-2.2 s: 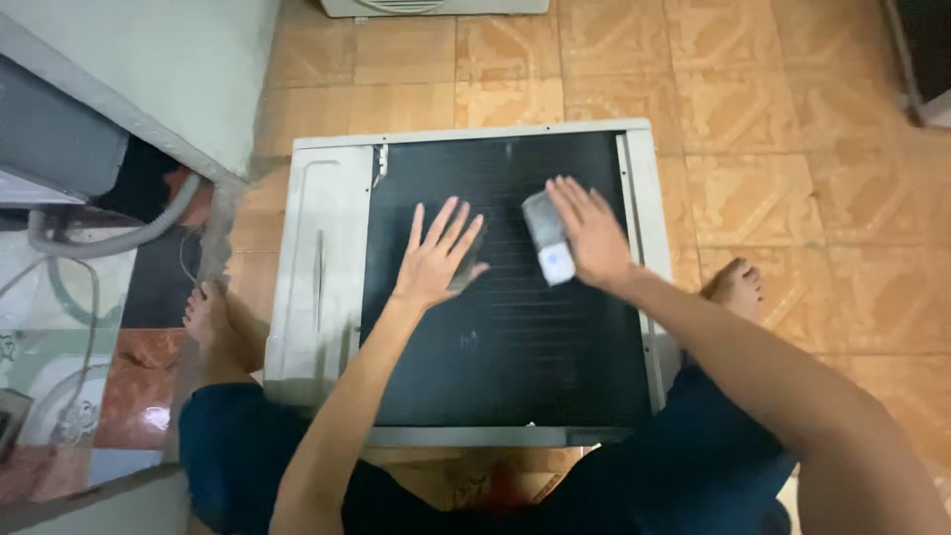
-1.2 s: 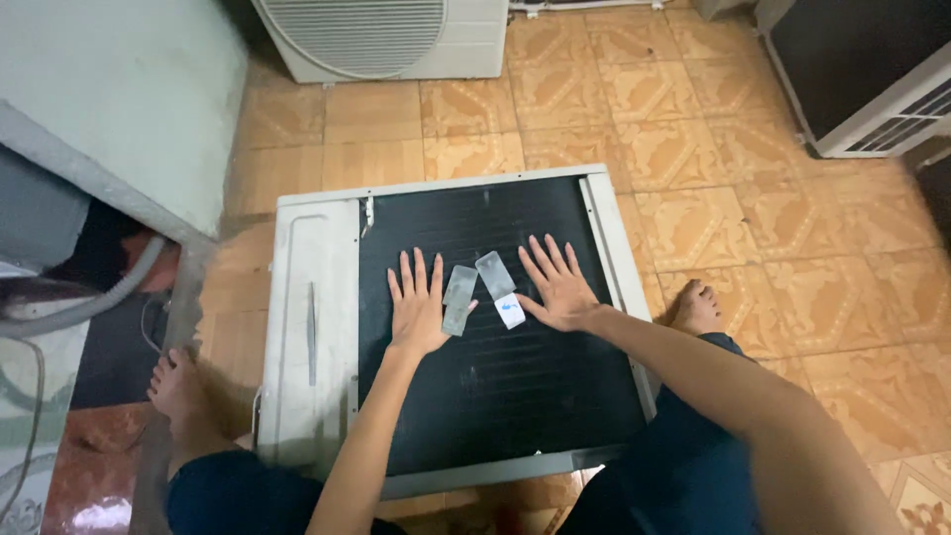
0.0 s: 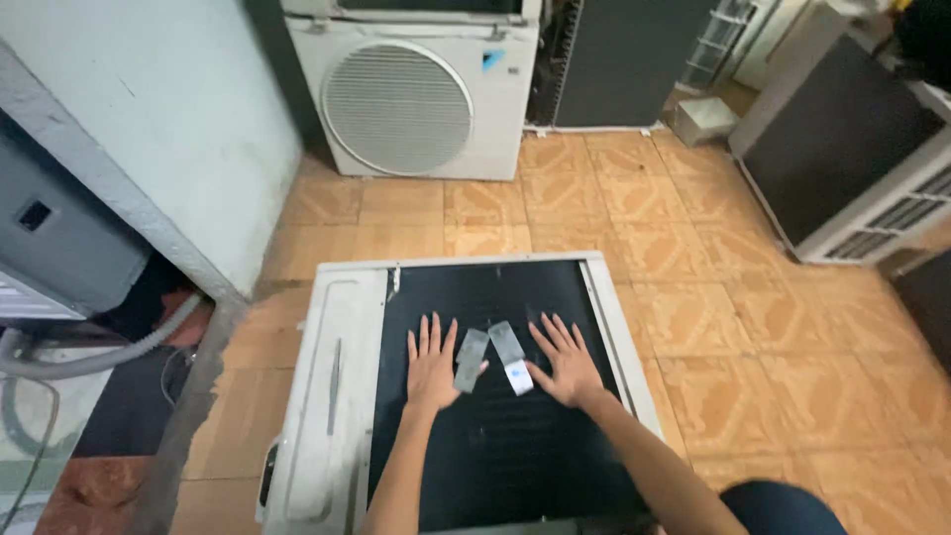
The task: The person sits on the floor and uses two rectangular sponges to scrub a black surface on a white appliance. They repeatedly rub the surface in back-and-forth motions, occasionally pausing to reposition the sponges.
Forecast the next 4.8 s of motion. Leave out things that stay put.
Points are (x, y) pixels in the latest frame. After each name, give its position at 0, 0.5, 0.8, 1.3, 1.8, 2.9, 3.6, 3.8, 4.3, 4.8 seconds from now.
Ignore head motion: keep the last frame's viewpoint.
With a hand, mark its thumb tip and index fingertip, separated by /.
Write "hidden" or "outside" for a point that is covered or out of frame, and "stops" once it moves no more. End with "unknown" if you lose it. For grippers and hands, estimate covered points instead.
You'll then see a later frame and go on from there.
left hand: (462, 384)/(455, 320) (447, 384)/(452, 325) (444, 378)/(451, 324) (450, 381)/(453, 326) (448, 377)/(456, 326) (443, 382)/(458, 327) (443, 375)/(455, 328) (436, 379)/(454, 330) (437, 377)/(452, 330) (444, 372)/(449, 327)

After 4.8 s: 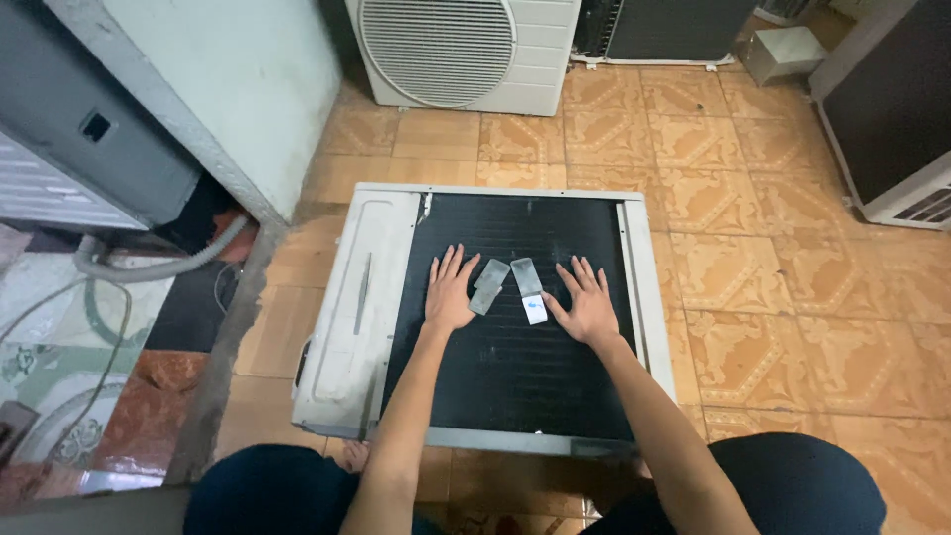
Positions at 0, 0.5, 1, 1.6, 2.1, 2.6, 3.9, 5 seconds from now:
right hand: (543, 296)/(557, 266) (547, 296)/(562, 270) (550, 295)/(560, 260) (581, 499)/(520, 478) (549, 463)/(504, 455) (541, 517)/(499, 502) unknown

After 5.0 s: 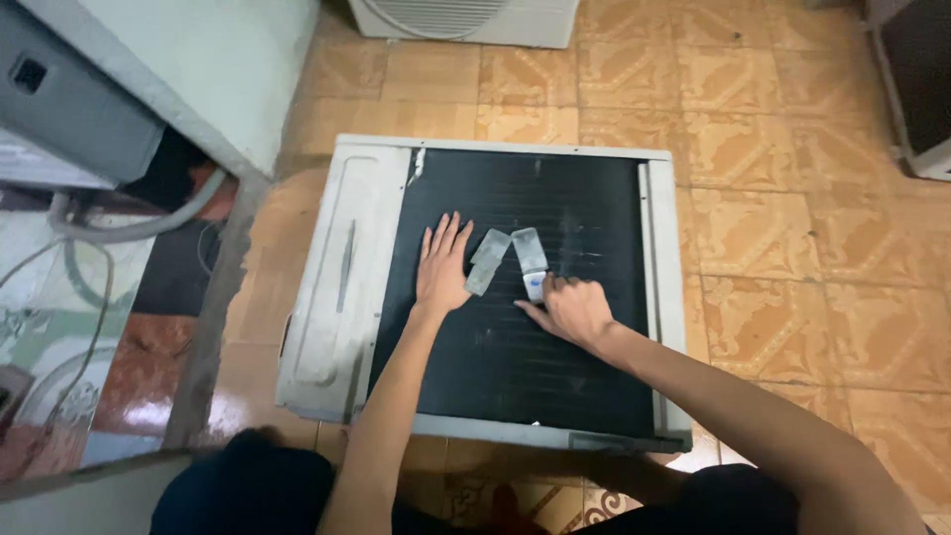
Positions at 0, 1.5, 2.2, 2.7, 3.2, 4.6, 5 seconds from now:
plain gray rectangular plate: (487, 262) (464, 249) (562, 219) (578, 206) (578, 200) (578, 191) (577, 188)
gray rectangular plate with white label: (532, 265) (550, 235) (720, 204) (707, 209) (694, 209) (623, 200) (607, 189)
left hand: (461, 269)/(471, 220) (467, 250)/(465, 220) (567, 234)/(568, 221) (575, 223)/(573, 219) (576, 217)/(571, 211) (566, 196)/(563, 211) (568, 203)/(561, 209)
right hand: (527, 305)/(553, 276) (562, 266)/(557, 243) (720, 205)/(733, 182) (700, 210)/(711, 193) (692, 197)/(699, 206) (599, 197)/(595, 203) (585, 196)/(581, 191)

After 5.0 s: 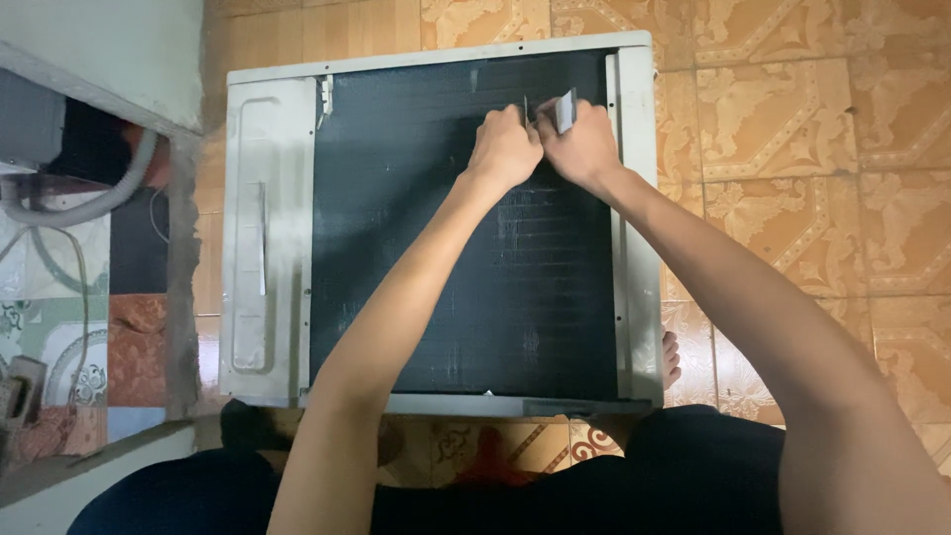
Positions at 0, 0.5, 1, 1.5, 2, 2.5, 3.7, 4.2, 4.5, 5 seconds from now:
plain gray rectangular plate: (528, 117) (532, 120) (533, 124) (529, 145) stops
gray rectangular plate with white label: (559, 117) (566, 121) (580, 139) (580, 150) (574, 150) (563, 148) (576, 163) (581, 160) (579, 164) (581, 153)
left hand: (529, 133)/(524, 139) (530, 131)/(525, 140) (528, 131)/(523, 138) (524, 150)/(522, 167) (525, 160)/(521, 174) stops
right hand: (544, 123)/(543, 114) (540, 136)/(535, 139) (561, 131)/(553, 129) (558, 162)/(552, 143) (550, 169)/(547, 152) (540, 166)/(540, 152) (548, 179)/(536, 167) (548, 177)/(544, 163) (552, 180)/(544, 166) (560, 168)/(554, 153)

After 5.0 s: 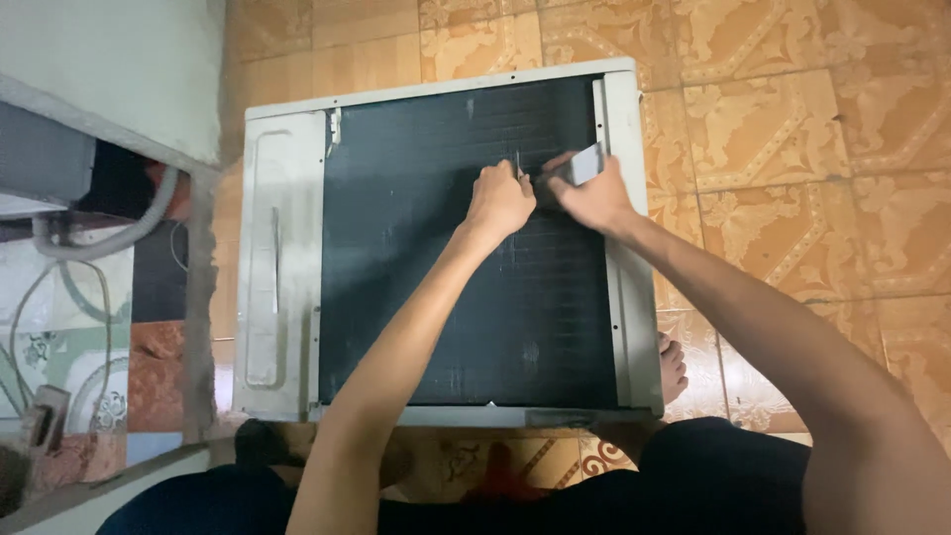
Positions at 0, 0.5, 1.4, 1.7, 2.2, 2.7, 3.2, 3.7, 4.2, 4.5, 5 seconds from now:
plain gray rectangular plate: (519, 168) (505, 150) (509, 142) (512, 136) (518, 133) (522, 135) (515, 134) (519, 147) (520, 161) stops
gray rectangular plate with white label: (572, 171) (596, 166) (591, 166) (573, 159) (567, 155) (553, 145) (542, 147) (573, 140) (569, 165) (568, 171) (565, 172)
left hand: (519, 179)/(516, 189) (516, 148)/(511, 155) (517, 147)/(516, 153) (516, 142)/(515, 151) (515, 142)/(517, 155) (518, 143)/(518, 155) (518, 146)/(511, 147) (518, 155)/(513, 159) (521, 171)/(517, 177) stops
right hand: (553, 186)/(547, 172) (575, 171)/(567, 154) (575, 172)/(566, 156) (559, 169)/(548, 149) (550, 164)/(542, 146) (531, 156)/(538, 143) (518, 166)/(536, 174) (556, 155)/(543, 147) (550, 180)/(543, 167) (550, 186)/(539, 172) (547, 183)/(539, 174)

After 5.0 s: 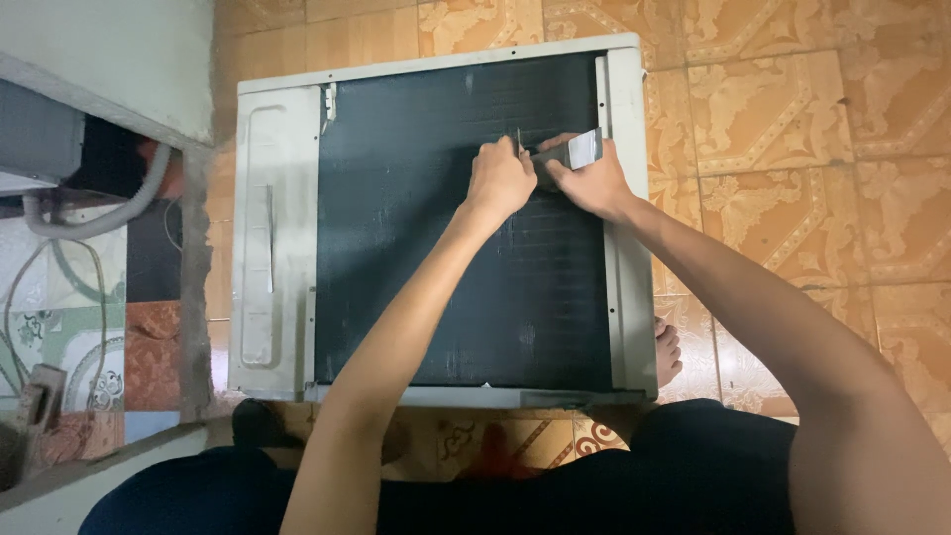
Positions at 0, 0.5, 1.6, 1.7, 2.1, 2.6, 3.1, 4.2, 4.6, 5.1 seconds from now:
plain gray rectangular plate: (520, 147) (516, 151) (522, 154) (522, 151) (526, 156) (528, 155) (514, 158) (420, 192) stops
gray rectangular plate with white label: (569, 155) (545, 146) (594, 157) (592, 159) (577, 174) (572, 166) (573, 159) (576, 164) (533, 201) (533, 201)
left hand: (522, 156)/(518, 163) (520, 163)/(519, 171) (525, 162)/(524, 173) (522, 159)/(522, 171) (522, 158)/(521, 173) (523, 160)/(523, 174) (523, 169)/(520, 177) (393, 203)/(381, 132) (400, 205)/(396, 145) (398, 200)/(396, 146)
right hand: (550, 166)/(542, 157) (527, 166)/(539, 164) (574, 159)/(566, 142) (574, 164)/(565, 147) (565, 183)/(552, 169) (551, 180)/(547, 167) (553, 167)/(544, 160) (578, 165)/(573, 121) (551, 188)/(537, 142) (551, 190)/(540, 144)

